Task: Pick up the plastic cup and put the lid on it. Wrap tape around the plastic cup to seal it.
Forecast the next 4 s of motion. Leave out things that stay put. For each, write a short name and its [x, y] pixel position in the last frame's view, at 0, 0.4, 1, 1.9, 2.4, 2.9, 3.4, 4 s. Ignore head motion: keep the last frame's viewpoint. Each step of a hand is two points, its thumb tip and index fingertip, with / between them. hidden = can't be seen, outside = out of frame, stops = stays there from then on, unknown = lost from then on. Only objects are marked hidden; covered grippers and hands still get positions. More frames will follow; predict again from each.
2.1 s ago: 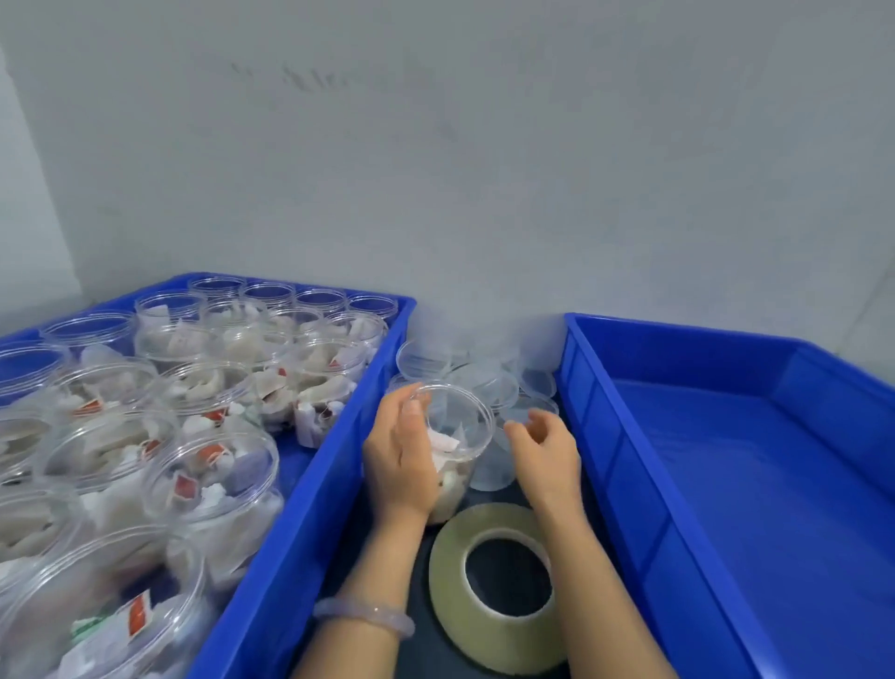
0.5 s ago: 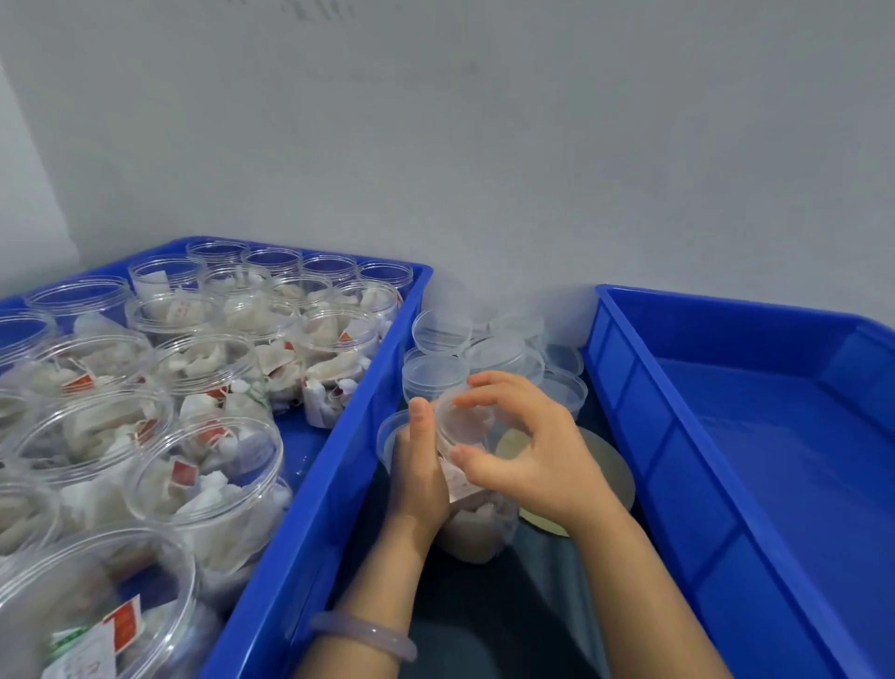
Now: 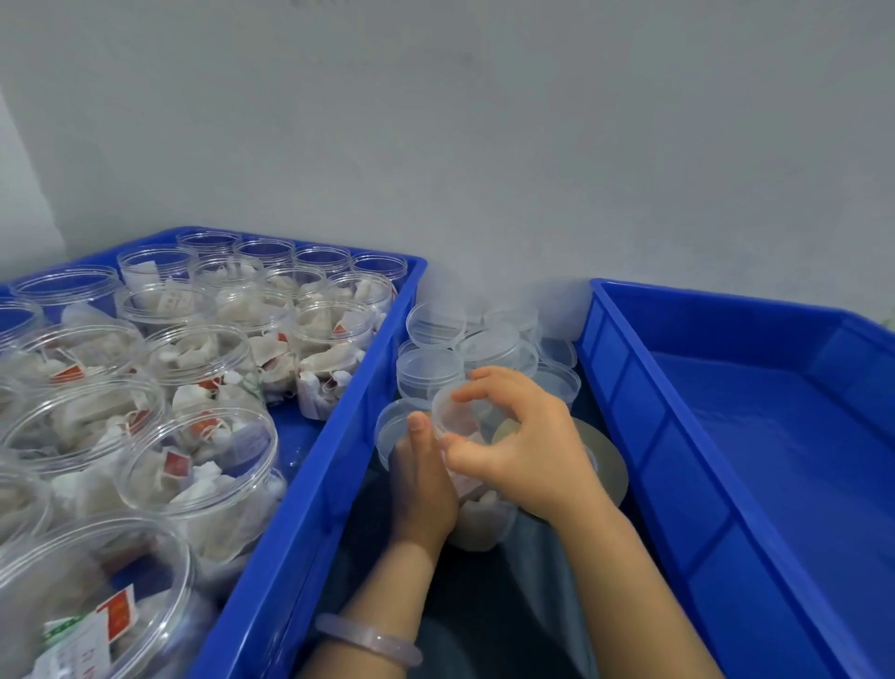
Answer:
clear plastic cup with tea bags: [475, 490] [489, 488] [472, 488] [439, 424] stops
translucent round plastic lid: [473, 412] [486, 412] [472, 413] [443, 377] stops
roll of yellowish clear tape: [573, 468] [573, 468] [573, 468] [578, 431] [551, 447] [538, 451] [548, 432] [558, 455]
left hand: [409, 408]/[471, 417] [425, 408]/[484, 425] [409, 399]/[473, 406] [449, 417]/[430, 399] [514, 447]/[512, 428] [518, 455]/[503, 398] [558, 482]/[544, 413] [538, 449]/[531, 398]
right hand: [435, 441]/[446, 402] [424, 431]/[473, 389] [421, 446]/[454, 356] [577, 436]/[567, 461] [548, 471]/[545, 497] [509, 483]/[515, 509] [540, 470]/[516, 465] [530, 485]/[515, 454]

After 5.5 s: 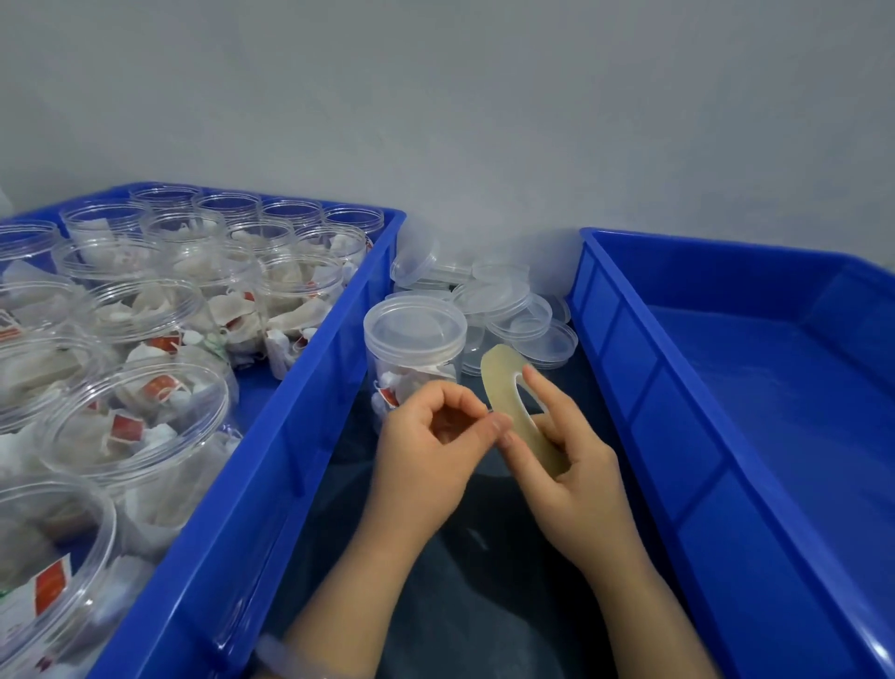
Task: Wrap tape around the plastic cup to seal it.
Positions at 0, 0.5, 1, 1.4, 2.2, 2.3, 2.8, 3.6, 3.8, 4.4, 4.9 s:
clear plastic cup with tea bags: [411, 375] [411, 375] [430, 383] [446, 410] [438, 413] [442, 413] [453, 427] [443, 422] [447, 423] [455, 425] [448, 422]
translucent round plastic lid: [415, 326] [415, 326] [426, 327] [430, 333] [426, 337] [419, 336] [426, 347] [422, 346] [436, 345] [451, 350] [440, 345]
roll of yellowish clear tape: [527, 412] [530, 377] [515, 329] [517, 336] [521, 347] [521, 353] [559, 394] [558, 381] [545, 356] [548, 360] [551, 364]
left hand: [507, 417]/[486, 413] [480, 394]/[477, 380] [463, 354]/[399, 305] [441, 349]/[406, 308] [500, 372]/[415, 316] [493, 367]/[403, 318] [470, 369]/[402, 296] [489, 377]/[395, 308] [483, 387]/[405, 316] [491, 392]/[413, 309] [498, 385]/[401, 309]
right hand: [493, 436]/[516, 363] [489, 398]/[480, 391] [471, 352]/[477, 357] [470, 353]/[482, 364] [461, 347]/[478, 350] [453, 342]/[469, 334] [500, 350]/[485, 317] [482, 343]/[486, 361] [481, 358]/[489, 370] [476, 366]/[496, 388] [487, 367]/[484, 383]

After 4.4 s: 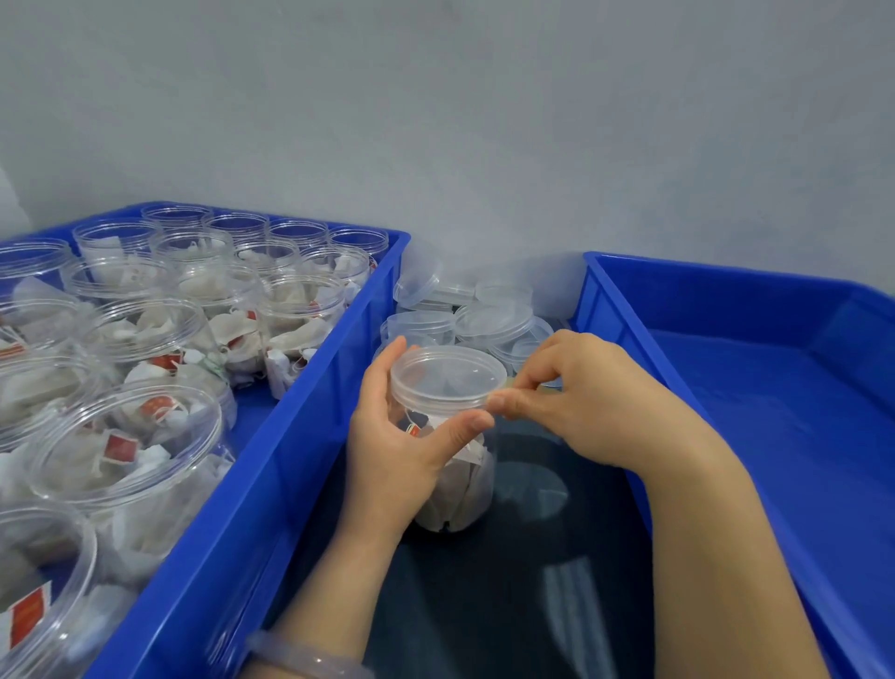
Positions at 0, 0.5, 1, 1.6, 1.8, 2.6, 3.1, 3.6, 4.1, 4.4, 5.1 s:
clear plastic cup with tea bags: [450, 454] [443, 451] [445, 453] [442, 460] [437, 462] [449, 468] [451, 468] [460, 476] [450, 471] [463, 484] [449, 484]
translucent round plastic lid: [447, 377] [437, 372] [444, 376] [443, 383] [432, 381] [437, 381] [433, 378] [444, 384] [426, 379] [445, 394] [467, 405]
roll of yellowish clear tape: [545, 389] [549, 394] [568, 428] [592, 472] [590, 467] [538, 387] [547, 384] [583, 419] [579, 416] [593, 424] [566, 444]
left hand: [487, 422]/[412, 333] [494, 416]/[400, 334] [494, 430]/[405, 333] [486, 420]/[409, 333] [470, 413]/[400, 334] [471, 421]/[425, 346] [479, 410]/[409, 334] [468, 443]/[447, 353] [454, 412]/[413, 340] [474, 452]/[448, 359] [507, 468]/[470, 344]
right hand: [473, 394]/[493, 417] [484, 394]/[481, 412] [481, 399]/[477, 415] [500, 432]/[518, 325] [496, 408]/[509, 377] [483, 389]/[499, 351] [497, 409]/[491, 347] [490, 416]/[483, 353] [488, 406]/[485, 345] [509, 431]/[496, 356] [505, 460]/[533, 402]

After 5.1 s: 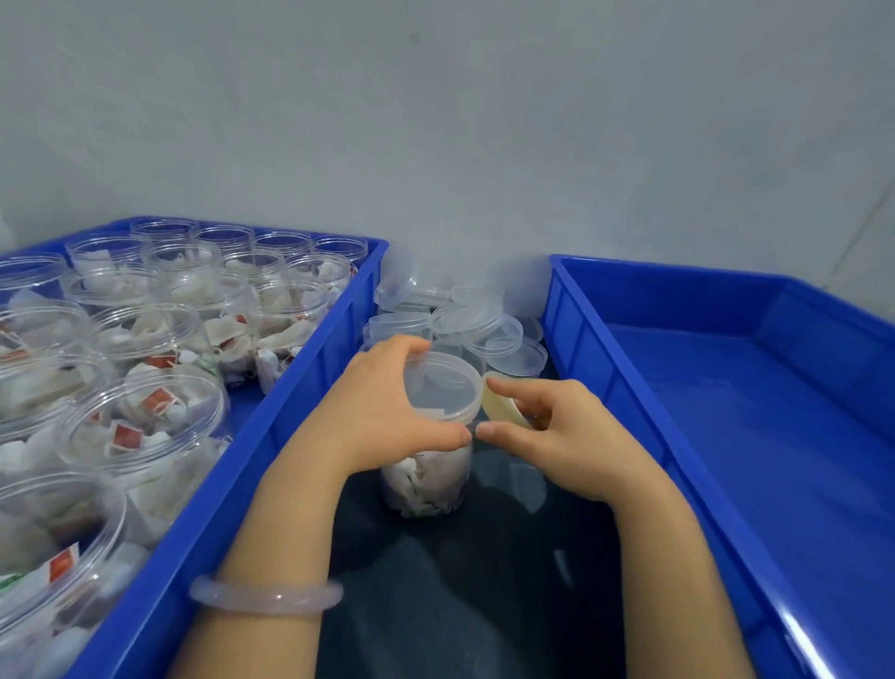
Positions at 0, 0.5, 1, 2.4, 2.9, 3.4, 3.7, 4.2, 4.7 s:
clear plastic cup with tea bags: [427, 455] [429, 459] [438, 476] [426, 470] [421, 445] [417, 420] stops
translucent round plastic lid: [439, 385] [461, 392] hidden hidden hidden [419, 361] [409, 362] stops
roll of yellowish clear tape: [520, 409] [536, 407] [523, 394] [502, 412] [488, 436] [513, 478] [524, 477] stops
left hand: [475, 436]/[442, 334] [469, 463]/[477, 372] [488, 467]/[481, 380] [478, 411]/[488, 372] [455, 364]/[461, 343] [386, 302]/[374, 282] [353, 354]/[385, 342] [353, 363]/[382, 345] [353, 362]/[383, 344]
right hand: [472, 428]/[499, 383] [473, 440]/[498, 395] [472, 428]/[486, 381] [471, 409]/[466, 373] [477, 443]/[467, 405] [484, 429]/[488, 387] [452, 386]/[448, 356] [470, 389]/[455, 392] [461, 389]/[459, 398]

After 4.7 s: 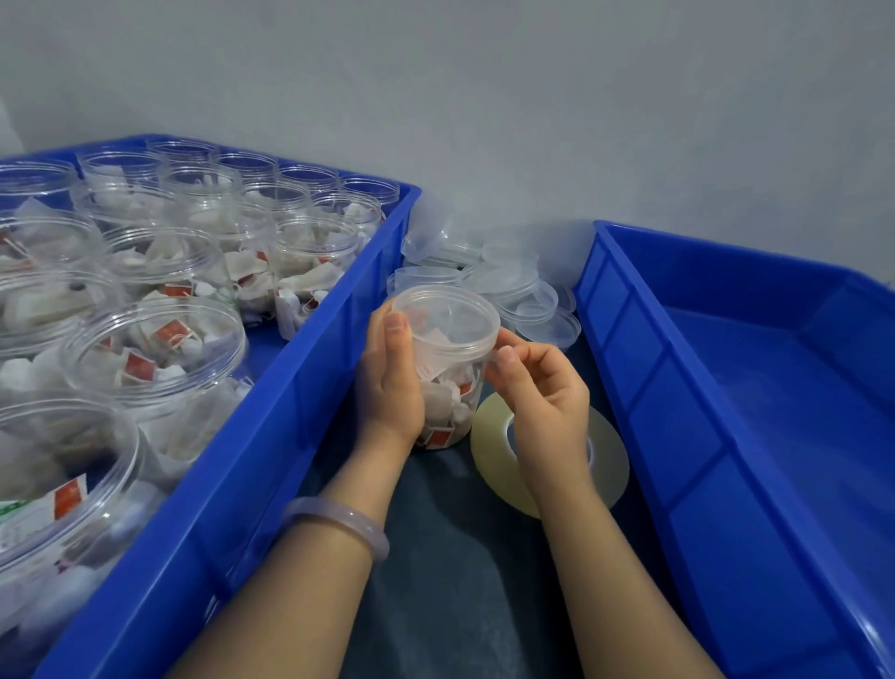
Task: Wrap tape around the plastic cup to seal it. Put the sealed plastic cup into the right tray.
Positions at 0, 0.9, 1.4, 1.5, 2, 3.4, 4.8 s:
clear plastic cup with tea bags: [446, 378] [455, 383] [454, 385] [454, 387] [445, 387] [646, 263] [646, 263]
translucent round plastic lid: [445, 318] [459, 326] [464, 323] [464, 325] [439, 323] [651, 237] [651, 237]
clear plastic cup with tea bags: [312, 283] [312, 283] [312, 283] [312, 283] [312, 283] [312, 283] [324, 70]
left hand: [386, 311]/[415, 296] [408, 312]/[428, 296] [435, 267]/[457, 273] [437, 268]/[455, 287] [415, 302]/[430, 308] [701, 306]/[665, 300] [356, 113]/[359, 103]
right hand: [499, 353]/[496, 362] [525, 248]/[489, 260] [507, 260]/[475, 273] [506, 262]/[471, 284] [473, 301]/[474, 283] [721, 325]/[674, 373] [414, 280]/[440, 263]

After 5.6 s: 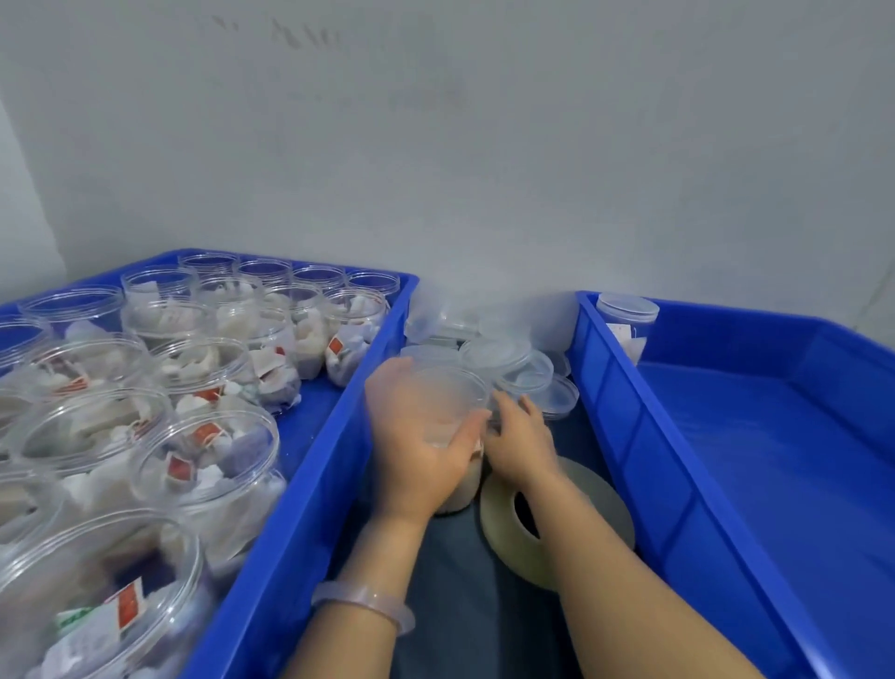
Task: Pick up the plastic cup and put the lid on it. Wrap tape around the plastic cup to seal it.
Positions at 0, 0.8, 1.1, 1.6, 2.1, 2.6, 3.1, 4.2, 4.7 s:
roll of yellowish clear tape: [555, 521] [555, 521] [555, 521] [555, 521] [555, 521] [555, 521] [560, 520] [559, 470] [546, 475]
clear plastic cup with tea bags: [450, 441] [450, 454] [453, 452] [452, 455] [454, 458] [441, 457] [446, 454] [458, 438] [458, 438]
translucent round plastic lid: hidden [447, 381] [452, 388] [441, 389] [450, 396] [439, 397] [447, 397] [460, 394] [460, 394]
left hand: [485, 410]/[447, 415] [391, 394]/[430, 386] [388, 396]/[424, 390] [398, 395]/[419, 395] [382, 397]/[434, 393] [370, 399]/[432, 419] [379, 397]/[423, 400] [538, 497]/[526, 463] [491, 467]/[504, 474]
right hand: [487, 422]/[491, 386] [425, 397]/[426, 348] [432, 417]/[428, 359] [387, 411]/[449, 358] [417, 430]/[441, 351] [393, 421]/[449, 350] [479, 421]/[476, 425] [541, 502]/[537, 456] [502, 506]/[513, 452]

